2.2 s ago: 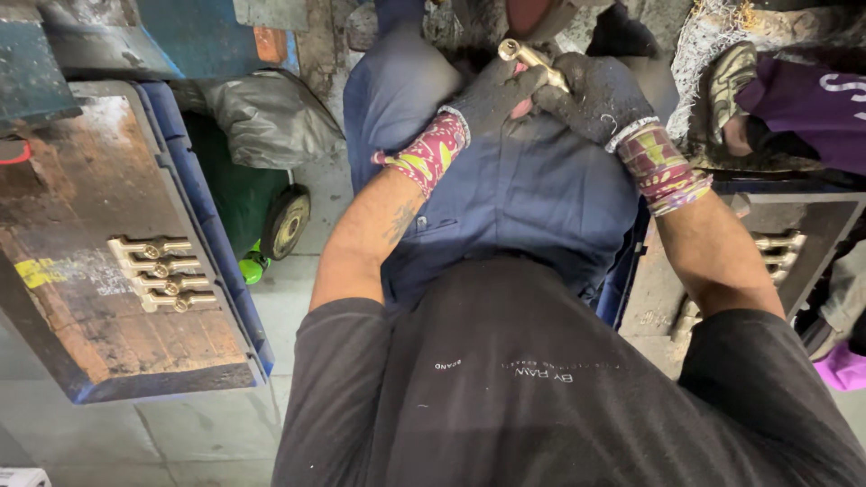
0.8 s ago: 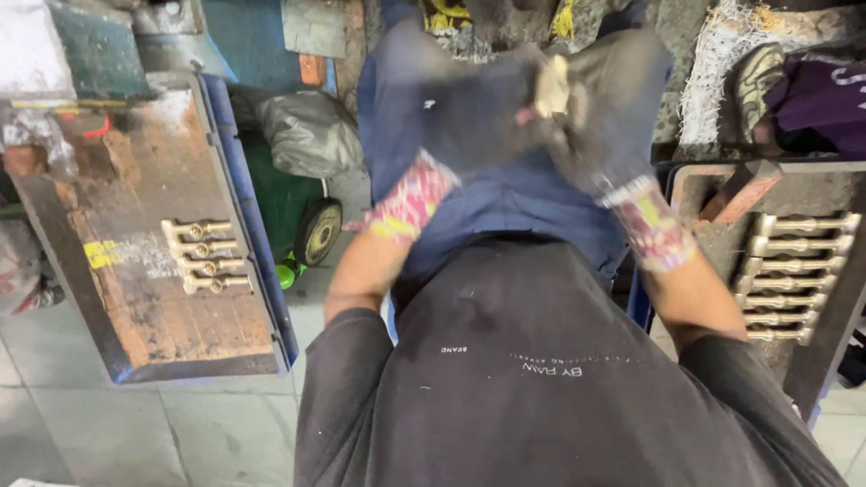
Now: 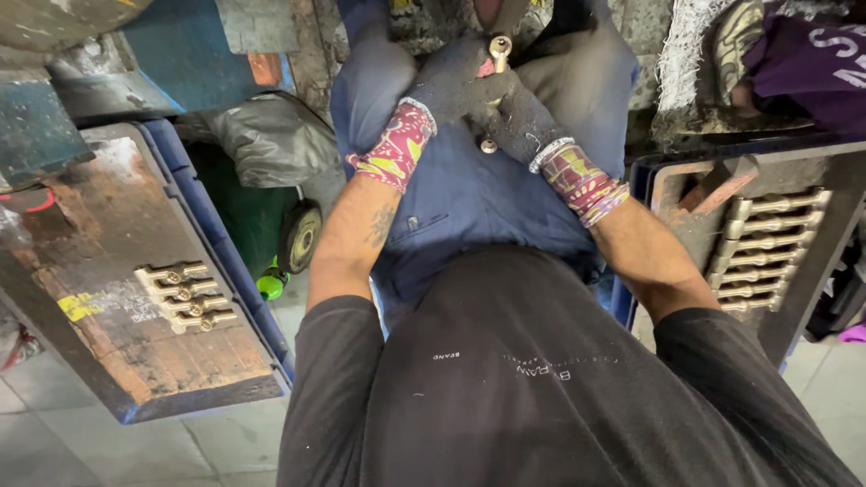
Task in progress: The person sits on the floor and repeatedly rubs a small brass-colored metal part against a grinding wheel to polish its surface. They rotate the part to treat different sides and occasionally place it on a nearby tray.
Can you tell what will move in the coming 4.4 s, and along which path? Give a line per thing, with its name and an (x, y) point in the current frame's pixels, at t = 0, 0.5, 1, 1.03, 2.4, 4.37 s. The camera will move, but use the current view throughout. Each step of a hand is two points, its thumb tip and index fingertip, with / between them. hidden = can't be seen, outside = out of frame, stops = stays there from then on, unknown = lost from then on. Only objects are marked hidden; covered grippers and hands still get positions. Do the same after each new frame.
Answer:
brass pipe fitting with T-shaped ends: (495, 92) (482, 70) (499, 174) (497, 158) (466, 82) (532, 221)
left hand: (512, 83)/(494, 70) (499, 83)/(477, 50) (506, 211)/(489, 154) (503, 188)/(489, 140) (462, 80)/(453, 78) (529, 270)/(516, 226)
right hand: (479, 111)/(476, 87) (482, 108)/(484, 85) (529, 173)/(536, 150) (522, 160)/(530, 139) (451, 99)/(465, 89) (536, 189)/(545, 167)

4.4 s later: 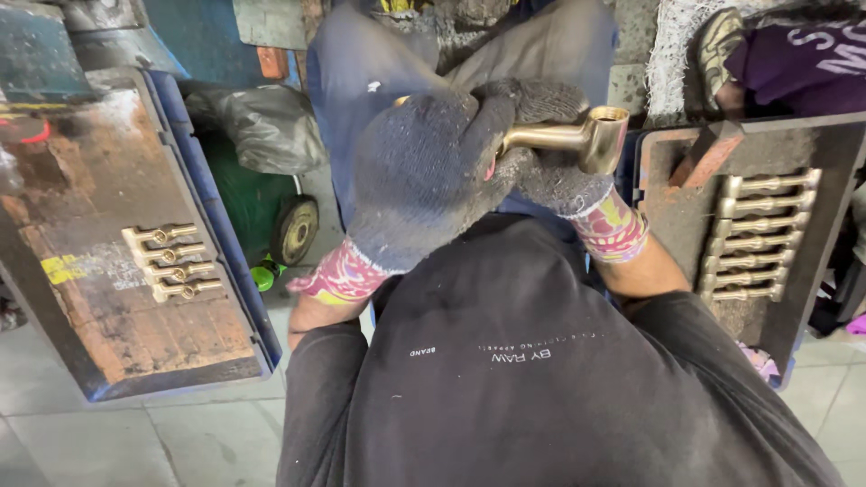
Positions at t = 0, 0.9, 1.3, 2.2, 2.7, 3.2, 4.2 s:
brass pipe fitting with T-shaped ends: (521, 137) (480, 47) (472, 49) (536, 114) (554, 123) (502, 52) (488, 31)
left hand: (515, 153)/(501, 97) (479, 38)/(467, 42) (470, 40)/(458, 49) (539, 122)/(531, 78) (548, 134)/(544, 85) (493, 61)/(485, 58) (487, 62)/(476, 55)
right hand: (527, 130)/(536, 103) (474, 61)/(473, 53) (467, 60)/(464, 53) (553, 122)/(554, 89) (566, 141)/(565, 103) (488, 82)/(486, 56) (468, 71)/(465, 44)

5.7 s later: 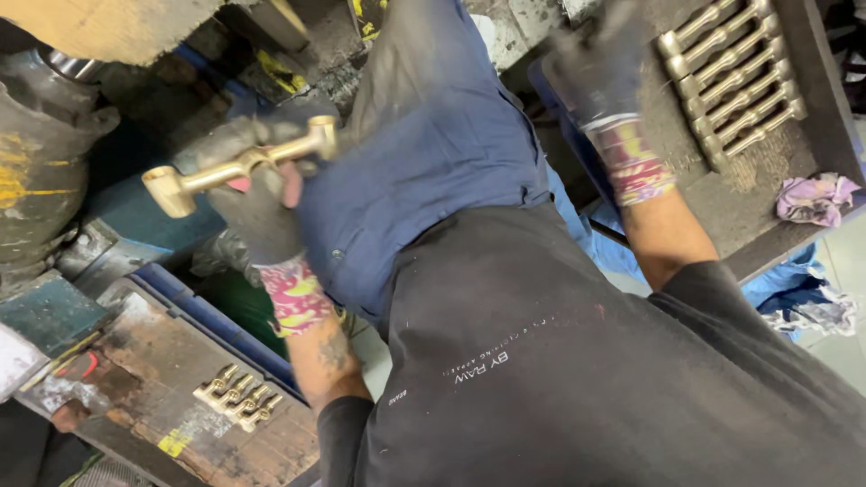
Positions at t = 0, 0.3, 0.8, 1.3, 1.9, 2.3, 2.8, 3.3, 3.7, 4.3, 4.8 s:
brass pipe fitting with T-shaped ends: (252, 160) (231, 154) (241, 144) (213, 153) (227, 146) (244, 140) (279, 158) (362, 156) (321, 160) (332, 83) (343, 79)
reddish-brown polishing compound bar: hidden (607, 18) (369, 76) (329, 92) outside (622, 22) (604, 65) stops
left hand: (267, 165)/(239, 141) (230, 149)/(219, 145) (241, 145)/(244, 152) (210, 143)/(216, 147) (228, 143)/(224, 138) (247, 141)/(247, 144) (304, 161)/(292, 150) (302, 175)/(293, 135) (302, 165)/(290, 133) (333, 95)/(342, 90) (347, 87)/(357, 95)
right hand: (551, 46)/(604, 17) (588, 45)/(616, 20) (376, 78)/(362, 73) (327, 97)/(322, 97) outside (595, 37)/outside (453, 95)/(454, 38) (357, 183)/(347, 158) (320, 183)/(295, 124) (321, 109)/(325, 82) (334, 94)/(335, 68)

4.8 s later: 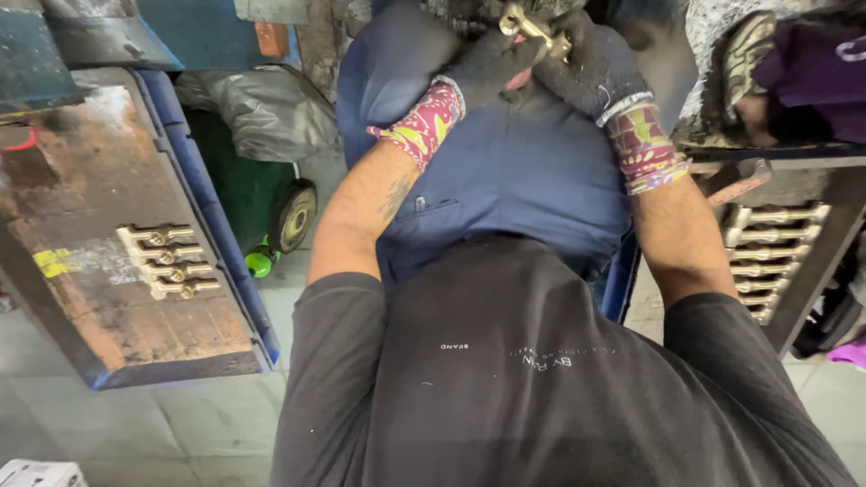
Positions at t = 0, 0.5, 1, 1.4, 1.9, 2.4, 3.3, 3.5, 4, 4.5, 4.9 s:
brass pipe fitting with T-shaped ends: (549, 41) (553, 45) (532, 35) (557, 38) (544, 31) (593, 82) (596, 85) (565, 40) (564, 31) (619, 144) (543, 58)
left hand: (540, 49)/(534, 61) (545, 54)/(539, 62) (525, 42)/(528, 46) (547, 46)/(538, 58) (537, 42)/(540, 46) (551, 93)/(551, 88) (579, 94)/(581, 90) (555, 48)/(553, 65) (549, 42)/(561, 50) (595, 167)/(593, 113) (552, 60)/(532, 45)
right hand: (545, 52)/(560, 28) (544, 63)/(561, 33) (525, 54)/(542, 25) (541, 58)/(559, 26) (535, 50)/(548, 22) (561, 110)/(593, 63) (586, 115)/(624, 72) (556, 67)/(575, 21) (551, 58)/(552, 27) (593, 151)/(622, 86) (530, 76)/(545, 57)

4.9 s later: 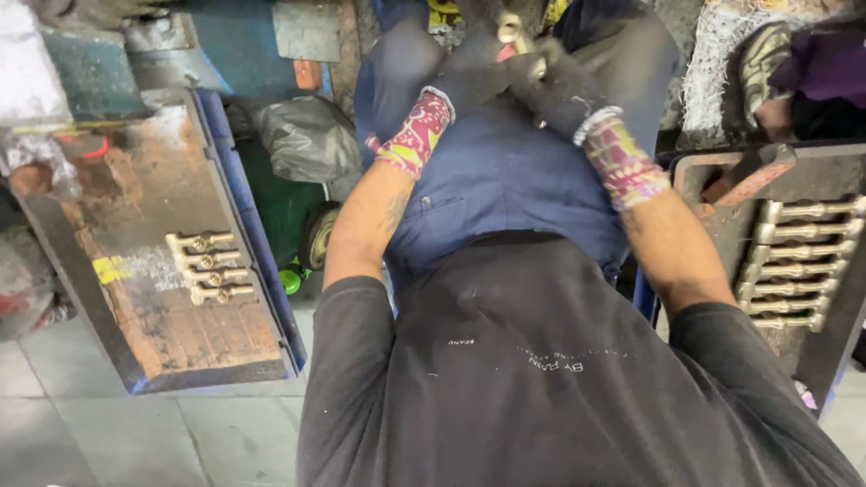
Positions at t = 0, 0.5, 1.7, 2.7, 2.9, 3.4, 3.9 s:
brass pipe fitting with T-shaped ends: (530, 65) (530, 76) (529, 136) (487, 68) (489, 66) (472, 66) (491, 61)
left hand: (537, 65)/(520, 54) (537, 65)/(526, 59) (513, 177)/(512, 92) (480, 84)/(481, 65) (483, 80)/(487, 58) (462, 90)/(463, 70) (482, 85)/(489, 56)
right hand: (519, 81)/(534, 65) (515, 87)/(533, 67) (541, 147)/(570, 99) (485, 80)/(494, 57) (487, 78)/(495, 54) (470, 77)/(470, 61) (485, 74)/(492, 58)

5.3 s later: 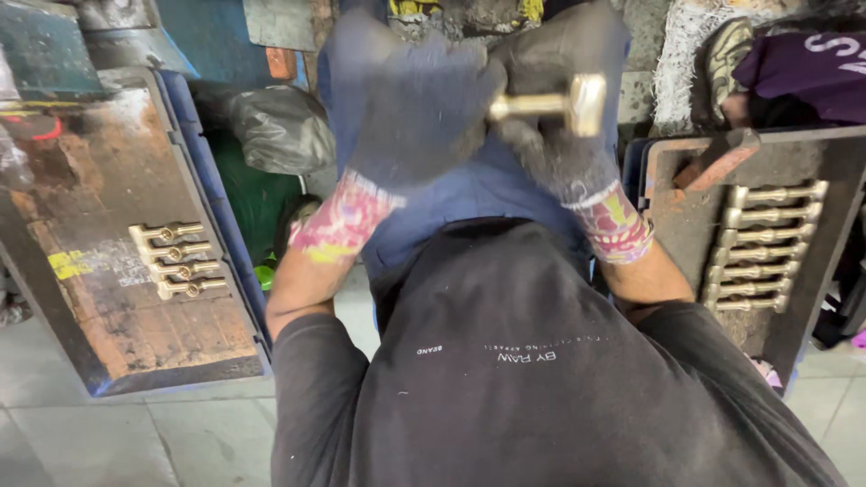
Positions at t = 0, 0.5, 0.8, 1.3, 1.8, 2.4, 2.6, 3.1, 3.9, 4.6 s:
brass pipe fitting with T-shaped ends: (506, 106) (478, 31) (480, 35) (524, 45) (528, 107) (518, 23) (513, 25) (528, 42) (506, 40) (548, 46)
left hand: (474, 117)/(478, 87) (473, 64)/(462, 40) (470, 68)/(463, 45) (506, 93)/(496, 59) (493, 87)/(504, 71) (509, 30)/(507, 34) (502, 32)/(504, 36) (522, 47)/(522, 54) (500, 49)/(506, 47) (542, 56)/(532, 68)
right hand: (517, 127)/(553, 80) (480, 42)/(483, 22) (480, 51)/(481, 33) (526, 52)/(530, 30) (514, 131)/(501, 117) (510, 45)/(532, 31) (506, 42)/(525, 34) (515, 66)/(540, 55) (500, 60)/(518, 47) (536, 68)/(560, 55)

